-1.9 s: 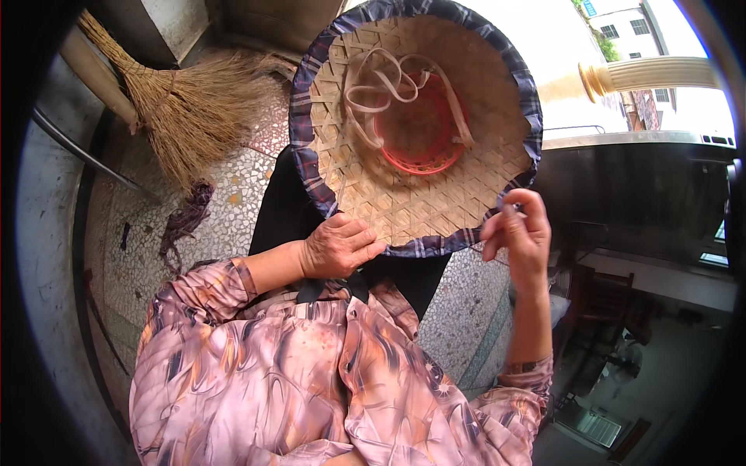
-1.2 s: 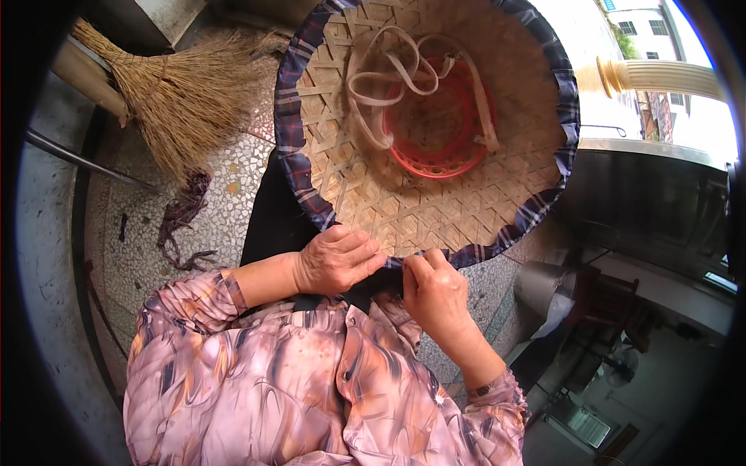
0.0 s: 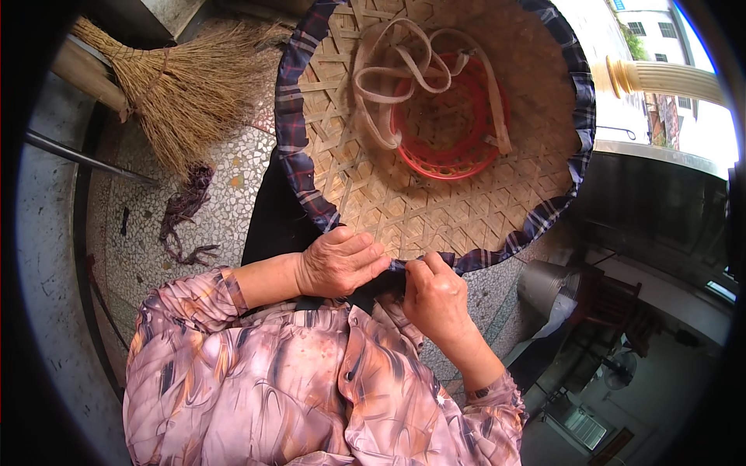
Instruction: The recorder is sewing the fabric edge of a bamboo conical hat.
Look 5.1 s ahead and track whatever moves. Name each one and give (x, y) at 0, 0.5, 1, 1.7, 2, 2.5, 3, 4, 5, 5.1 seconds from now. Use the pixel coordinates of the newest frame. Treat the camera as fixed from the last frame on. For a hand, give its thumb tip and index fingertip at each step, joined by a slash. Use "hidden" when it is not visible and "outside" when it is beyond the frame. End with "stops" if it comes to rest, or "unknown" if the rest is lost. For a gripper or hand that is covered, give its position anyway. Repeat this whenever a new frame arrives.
bamboo conical hat with plaid trim: (436, 125) (436, 126) (432, 129) (429, 135) (431, 134) (432, 134) (432, 133) (433, 134) (446, 154) (443, 154)
left hand: (366, 272)/(386, 259) (369, 273)/(383, 260) (367, 276)/(382, 264) (364, 274)/(380, 266) (364, 274)/(380, 265) (364, 273)/(378, 264) (364, 273)/(379, 264) (364, 273)/(375, 262) (337, 257)/(341, 275) (335, 257)/(340, 275)
right hand: (410, 273)/(410, 269) (411, 277)/(420, 266) (424, 258)/(419, 254) (413, 275)/(414, 265) (417, 277)/(408, 265) (419, 270)/(412, 261) (420, 271)/(409, 261) (414, 267)/(405, 260) (375, 269)/(370, 265) (374, 270)/(370, 265)

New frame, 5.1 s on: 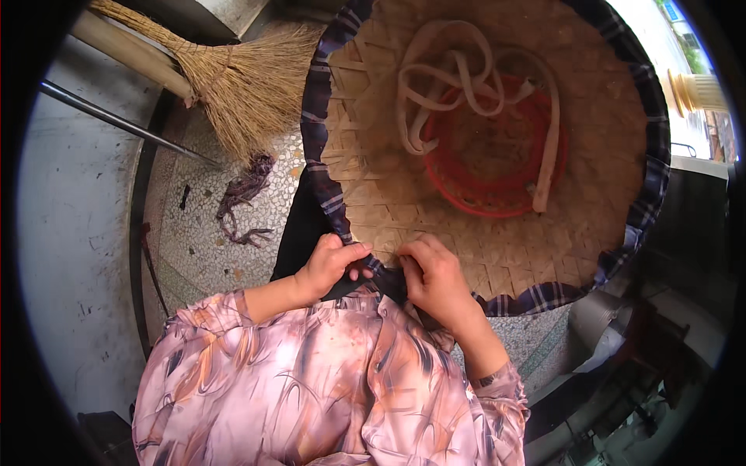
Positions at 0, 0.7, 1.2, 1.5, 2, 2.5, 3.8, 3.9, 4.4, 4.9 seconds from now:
bamboo conical hat with plaid trim: (485, 149) (480, 150) (479, 150) (480, 150) (481, 148) (470, 156) (470, 169) stops
left hand: (368, 246)/(372, 265) (372, 260)/(374, 265) (373, 262)/(374, 267) (372, 262)/(375, 266) (374, 262)/(375, 268) (356, 273)/(360, 276) (325, 281)/(336, 272) (336, 279)/(348, 270) (340, 276)/(348, 264) (339, 273)/(347, 262)
right hand: (405, 265)/(401, 258) (409, 272)/(398, 261) (410, 282)/(400, 269) (408, 278)/(397, 267) (408, 277)/(398, 267) (398, 293)/(387, 279) (385, 287)/(379, 277) (383, 284)/(377, 275) (381, 281)/(377, 272) (377, 279)/(372, 270)

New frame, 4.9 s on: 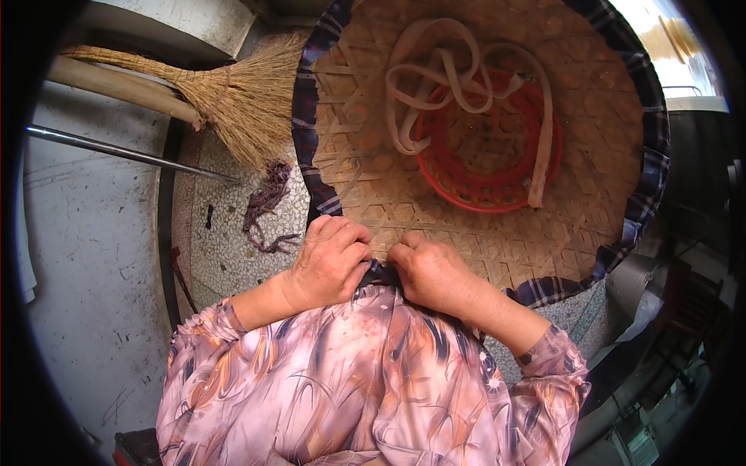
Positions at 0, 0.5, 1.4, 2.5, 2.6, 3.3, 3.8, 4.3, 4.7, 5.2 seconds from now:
left hand: (363, 266)/(368, 254) (362, 264)/(369, 252) (363, 263)/(366, 258) (367, 261)/(368, 254) (368, 261)/(367, 254) (367, 254)/(369, 244) (363, 243)/(370, 233) (361, 260)/(359, 260) (368, 243)/(370, 251) (366, 246)/(368, 252)
right hand: (402, 268)/(396, 259) (398, 270)/(392, 263) (398, 271)/(392, 264) (403, 264)/(394, 258) (401, 265)/(392, 259) (398, 261)/(395, 258) (395, 258)/(387, 252) (394, 256)/(389, 252) (392, 258)/(382, 251) (395, 255)/(389, 249)

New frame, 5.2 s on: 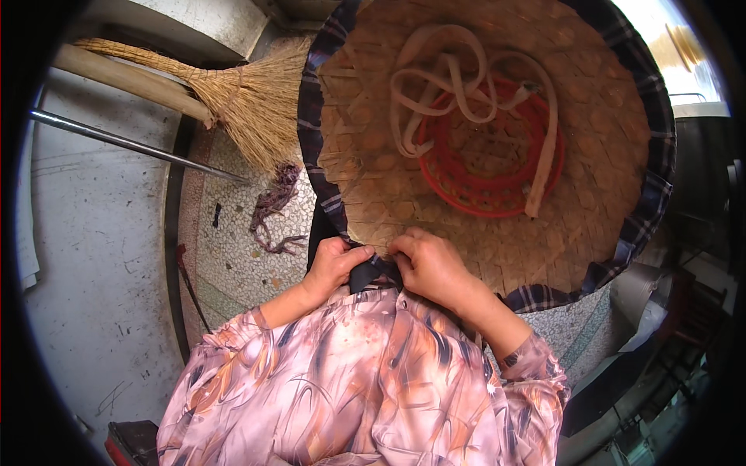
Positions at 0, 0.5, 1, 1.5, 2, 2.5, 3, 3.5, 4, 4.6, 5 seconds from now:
left hand: (371, 249)/(373, 255) (364, 257)/(363, 262) (363, 256)/(357, 264) (364, 256)/(344, 267) (365, 255)/(347, 262) (369, 259)/(357, 272) (367, 260)/(350, 277) (364, 257)/(345, 271) (362, 254)/(337, 260) (359, 259)/(339, 262) (360, 261)/(342, 265)
right hand: (400, 258)/(394, 252) (398, 267)/(393, 259) (396, 269)/(389, 263) (392, 276)/(390, 267) (393, 273)/(389, 264) (398, 275)/(396, 266) (398, 276)/(397, 266) stops

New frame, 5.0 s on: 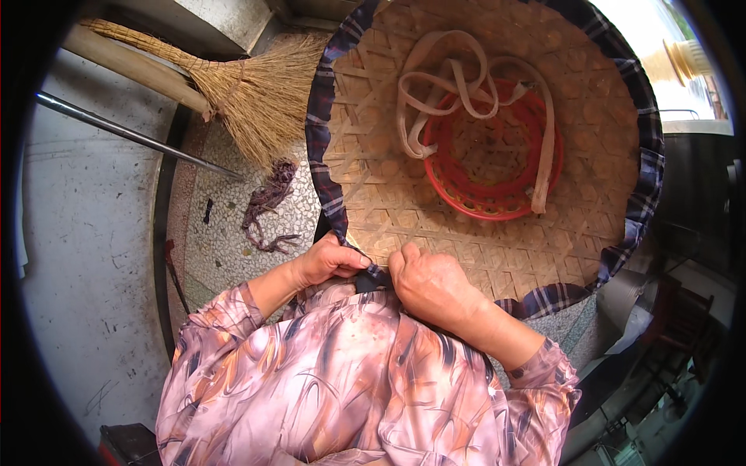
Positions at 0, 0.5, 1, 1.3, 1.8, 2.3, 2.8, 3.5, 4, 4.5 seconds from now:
left hand: (365, 259)/(348, 263) (368, 263)/(365, 264) (366, 266)/(374, 261) (366, 266)/(374, 257) stops

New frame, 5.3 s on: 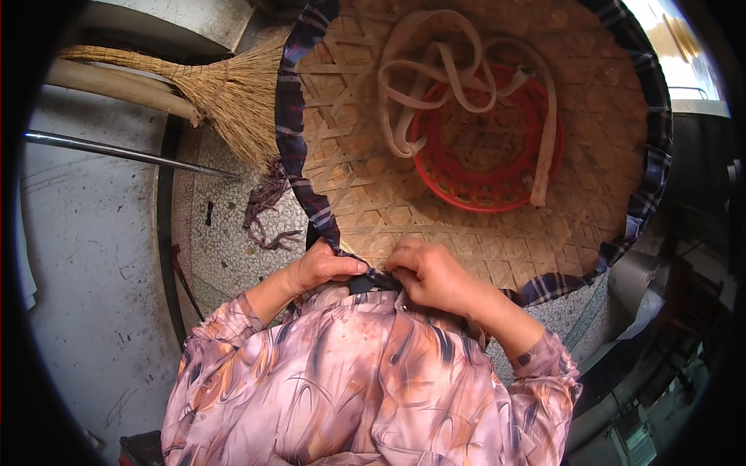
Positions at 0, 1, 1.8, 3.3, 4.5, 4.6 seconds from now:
bamboo conical hat with plaid trim: (474, 140) (480, 143) (480, 144) (487, 95) (485, 101) (483, 102)
left hand: (364, 268)/(370, 262) (367, 268)/(367, 266) (371, 272)/(375, 263) (437, 247)/(421, 264) (384, 270)/(394, 258) (396, 268)/(408, 254)
right hand: (399, 273)/(391, 268) (410, 285)/(404, 270) (411, 279)/(413, 269) (617, 390)/(619, 384) (450, 266)/(451, 257) (452, 266)/(452, 259)

